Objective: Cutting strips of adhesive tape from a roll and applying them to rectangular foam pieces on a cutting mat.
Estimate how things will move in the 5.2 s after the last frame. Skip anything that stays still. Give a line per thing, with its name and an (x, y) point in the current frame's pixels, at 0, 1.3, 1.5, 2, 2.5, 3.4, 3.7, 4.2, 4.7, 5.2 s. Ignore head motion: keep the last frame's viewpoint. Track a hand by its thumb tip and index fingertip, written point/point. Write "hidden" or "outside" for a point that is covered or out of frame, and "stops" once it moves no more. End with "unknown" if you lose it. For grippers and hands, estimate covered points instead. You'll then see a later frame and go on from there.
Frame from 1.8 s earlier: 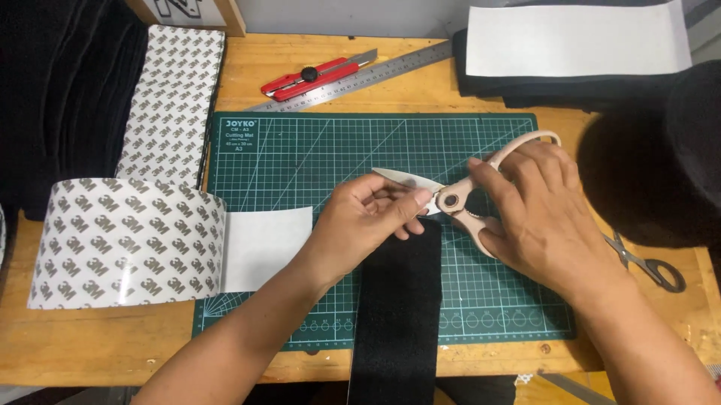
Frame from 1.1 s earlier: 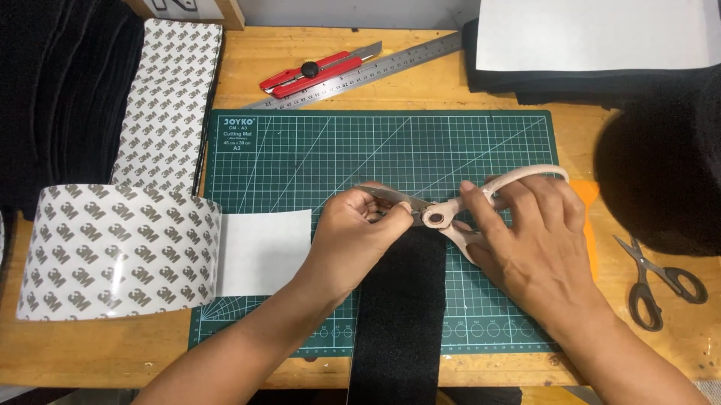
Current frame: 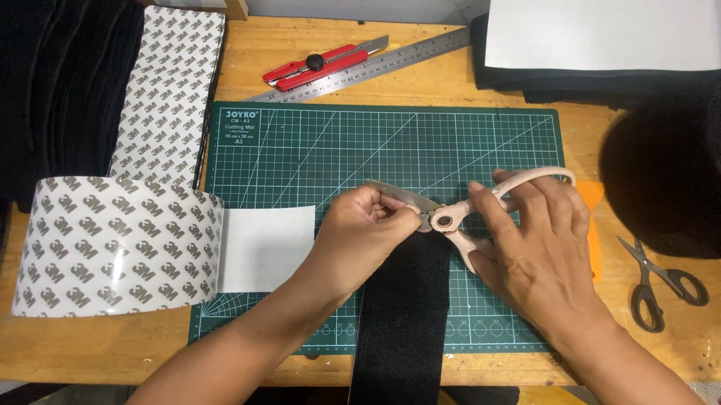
beige-handled scissors: (455, 217) (473, 224) (477, 229) (520, 177) (533, 184) (540, 199) stops
black foam piece with 3M backing: (403, 321) (403, 321) (403, 321) (403, 321) (403, 321) (403, 321) (403, 321) (414, 334) (404, 324) (402, 281)
left hand: (411, 213)/(408, 217) (429, 222)/(443, 222) (434, 227)/(437, 237) (393, 194)/(394, 212) (433, 215)/(446, 222) (481, 287)/(459, 311) (494, 321)/(457, 351) (439, 263)/(445, 240) (414, 283)/(382, 223) (408, 251)/(406, 210)
right hand: (476, 241)/(475, 190) (484, 243)/(494, 193) (488, 246)/(499, 196) (509, 229)/(542, 158) (530, 232)/(561, 190) (482, 310)/(477, 265) (489, 319)/(491, 309) (598, 191)/(608, 187) (542, 221)/(540, 177) (480, 281)/(483, 227)

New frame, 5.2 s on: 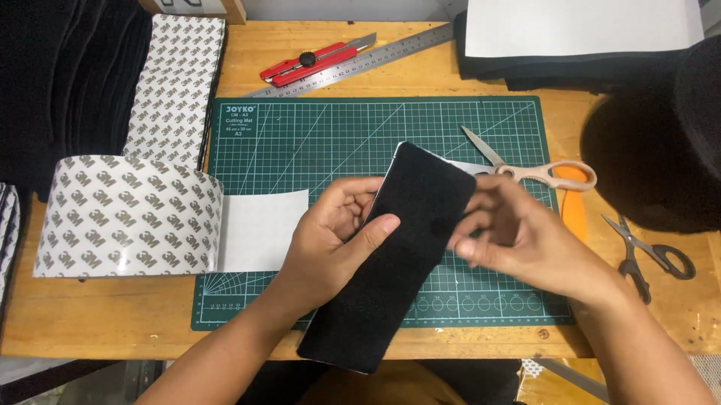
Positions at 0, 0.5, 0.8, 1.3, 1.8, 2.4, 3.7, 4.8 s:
black foam piece with 3M backing: (390, 258) (422, 242) (421, 248) (421, 244) (422, 253) (426, 248) (400, 252) (449, 238)
left hand: (390, 222)/(388, 186) (404, 232)/(403, 236) (405, 231)/(385, 244) (406, 235)/(411, 227) (409, 247)/(404, 250) (397, 232)/(395, 247) (348, 248)/(364, 231) (382, 280)/(382, 293)
right hand: (462, 253)/(465, 204) (448, 253)/(443, 189) (442, 247)/(440, 198) (438, 252)/(472, 264) (436, 260)/(428, 240) (439, 247)/(432, 231) (483, 247)/(459, 217) (495, 212)/(484, 233)

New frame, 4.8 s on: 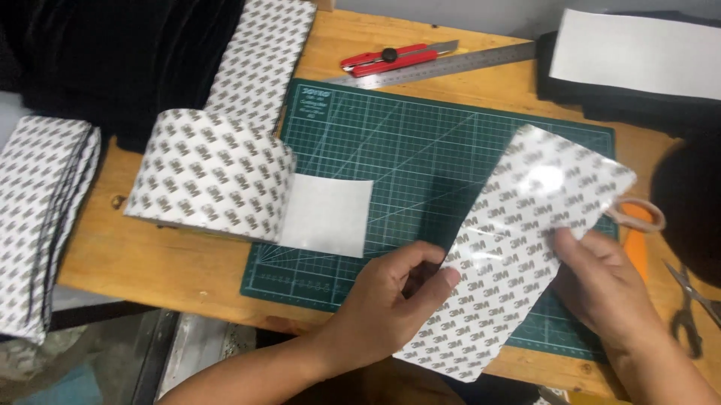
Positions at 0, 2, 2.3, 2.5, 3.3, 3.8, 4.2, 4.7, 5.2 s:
black foam piece with 3M backing: (513, 251) (24, 203) stops
black foam piece with 3M backing: (261, 68) (261, 68) (261, 68) (264, 60) (283, 72) (334, 59) (477, 107) (474, 205) (475, 203)
left hand: (454, 278)/(447, 291) (62, 226)/(74, 239) (331, 326)/(291, 337) (343, 304)/(288, 326) (339, 296)/(307, 313) (333, 291)/(307, 311) (375, 314)/(376, 304) (461, 298)/(449, 266) (452, 274)/(447, 228)
right hand: (559, 235)/(542, 254) (442, 200)/(443, 195) (305, 114)/(327, 125) (252, 91)/(298, 106) (290, 61)/(304, 61) (344, 36)/(342, 24) (517, 148)/(510, 130) (503, 256)/(501, 218) (513, 230)/(516, 219)

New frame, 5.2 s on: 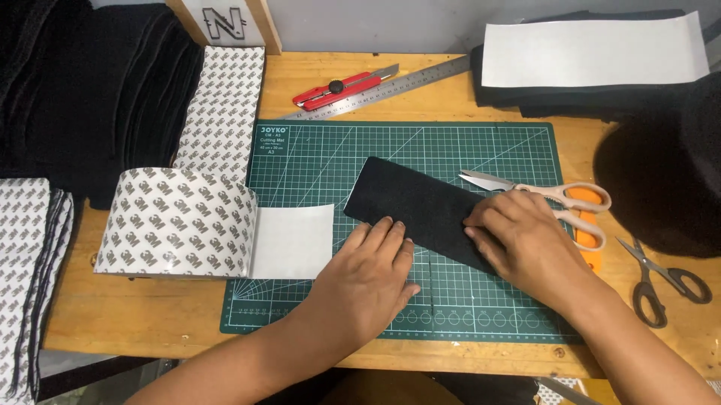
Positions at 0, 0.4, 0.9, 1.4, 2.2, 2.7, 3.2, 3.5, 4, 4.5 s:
beige-handled scissors: (536, 192) (536, 192) (536, 192) (524, 187) (506, 136) (515, 127) stops
black foam piece with 3M backing: (434, 214) (438, 213) (439, 210) (439, 211) (440, 207) (441, 194) (413, 193) stops
left hand: (418, 286)/(408, 242) (427, 281)/(406, 242) (429, 276)/(409, 238) (429, 276)/(406, 243) (437, 283)/(409, 237) (439, 282)/(418, 224) (436, 295)/(420, 315) (383, 350)/(334, 325) (130, 284)/(61, 256) (144, 270)/(89, 247)
right hand: (468, 235)/(469, 224) (492, 210)/(492, 194) (473, 228)/(474, 209) (544, 170)/(553, 175) (509, 153)/(512, 135) (534, 146)/(530, 128) (521, 164)/(510, 147) (501, 173)/(498, 157) (390, 248)/(389, 251) (330, 247)/(337, 259)

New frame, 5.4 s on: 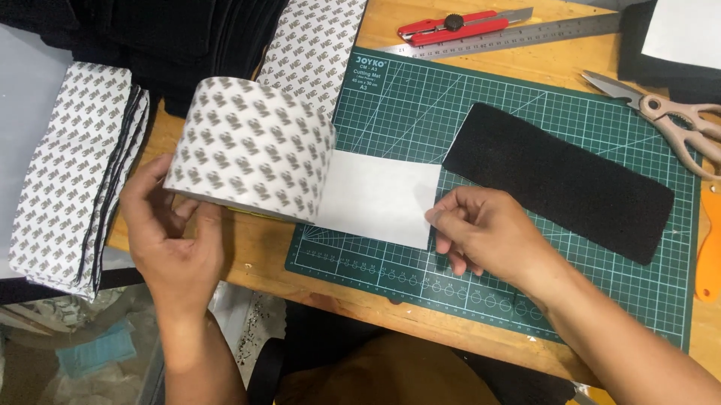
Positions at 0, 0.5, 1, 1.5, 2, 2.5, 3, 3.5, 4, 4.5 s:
roll of 3M tape: (252, 150) (243, 156) (261, 176) (261, 169) (245, 161) (233, 161) (233, 182) (216, 178) (214, 176) (227, 165)
left hand: (210, 197)/(166, 162) (197, 184)/(132, 151) (216, 208)/(182, 183) (212, 209)/(179, 183) (218, 183)/(176, 161) (192, 196)/(155, 169) (186, 224)/(174, 221) (145, 208)/(152, 245) (141, 210)/(138, 249) (172, 208)/(173, 193)
right hand: (428, 215)/(433, 231) (472, 234)/(476, 252) (519, 257)/(518, 275) (534, 236)/(533, 254) (563, 260)/(561, 276) (616, 278)/(611, 298) (635, 280)/(627, 298) (637, 282)/(638, 302) (638, 288)/(636, 303) (640, 289)/(640, 300)

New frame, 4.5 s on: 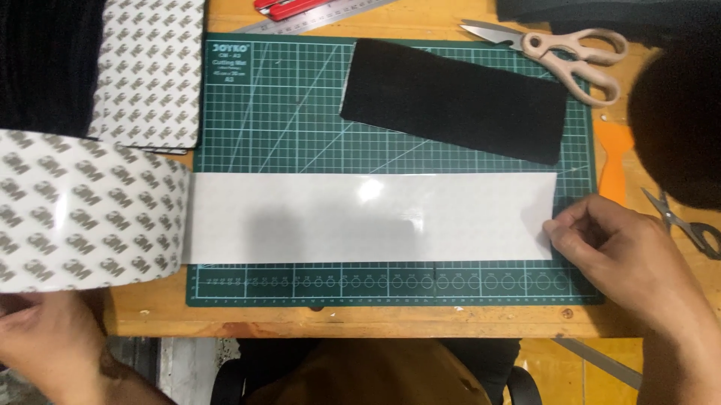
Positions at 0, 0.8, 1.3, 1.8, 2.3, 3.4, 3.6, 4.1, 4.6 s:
roll of 3M tape: (73, 210) (69, 204) (60, 208) (62, 209) (57, 208) (65, 211) (65, 209) (71, 208) (80, 209)
left hand: (41, 268)/(37, 251) (36, 271)/outside (50, 245)/outside (36, 265)/(10, 242) (39, 261)/(8, 237) (40, 255)/(10, 244) (48, 250)/(9, 239) (44, 247)/outside (37, 254)/outside
right hand: (556, 231)/(558, 241) (553, 231)/(563, 238) (550, 232)/(568, 243) (552, 231)/(575, 248) (553, 233)/(578, 249) (569, 237)/(579, 242) (566, 237)/(576, 242) (569, 231)/(575, 237) (567, 231)/(577, 235)

